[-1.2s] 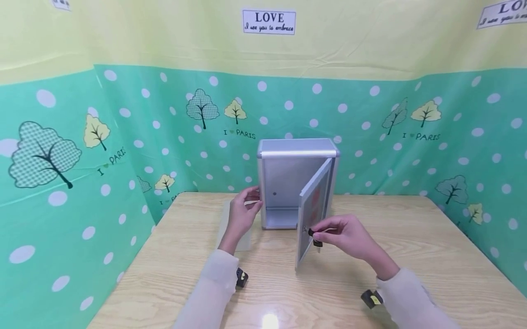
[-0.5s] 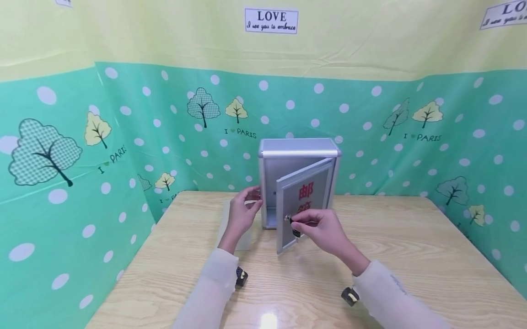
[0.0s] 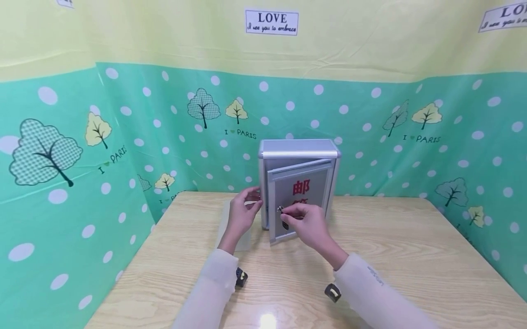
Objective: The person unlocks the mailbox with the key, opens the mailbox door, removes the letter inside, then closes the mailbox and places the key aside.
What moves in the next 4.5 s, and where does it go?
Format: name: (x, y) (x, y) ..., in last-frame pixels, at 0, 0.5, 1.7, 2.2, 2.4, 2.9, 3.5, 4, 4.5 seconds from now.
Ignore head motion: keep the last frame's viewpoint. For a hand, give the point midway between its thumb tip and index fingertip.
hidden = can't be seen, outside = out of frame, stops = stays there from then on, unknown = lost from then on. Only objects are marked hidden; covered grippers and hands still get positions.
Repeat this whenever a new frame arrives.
bunch of black-headed keys: (284, 218) (281, 213) (276, 206) (277, 203) (276, 203) (275, 204) stops
right hand: (279, 217) (275, 211) (271, 203) (270, 204) (270, 204) (268, 206) (267, 207) stops

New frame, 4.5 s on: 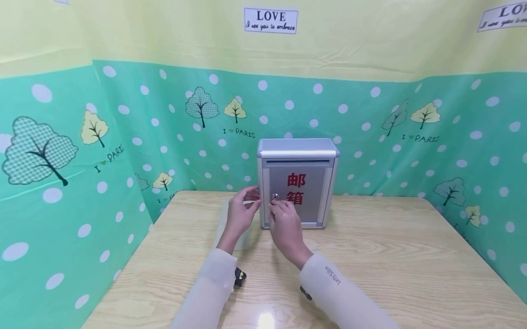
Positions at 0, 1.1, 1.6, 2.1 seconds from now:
bunch of black-headed keys: (272, 207) (286, 234) stops
right hand: (266, 210) (278, 227) stops

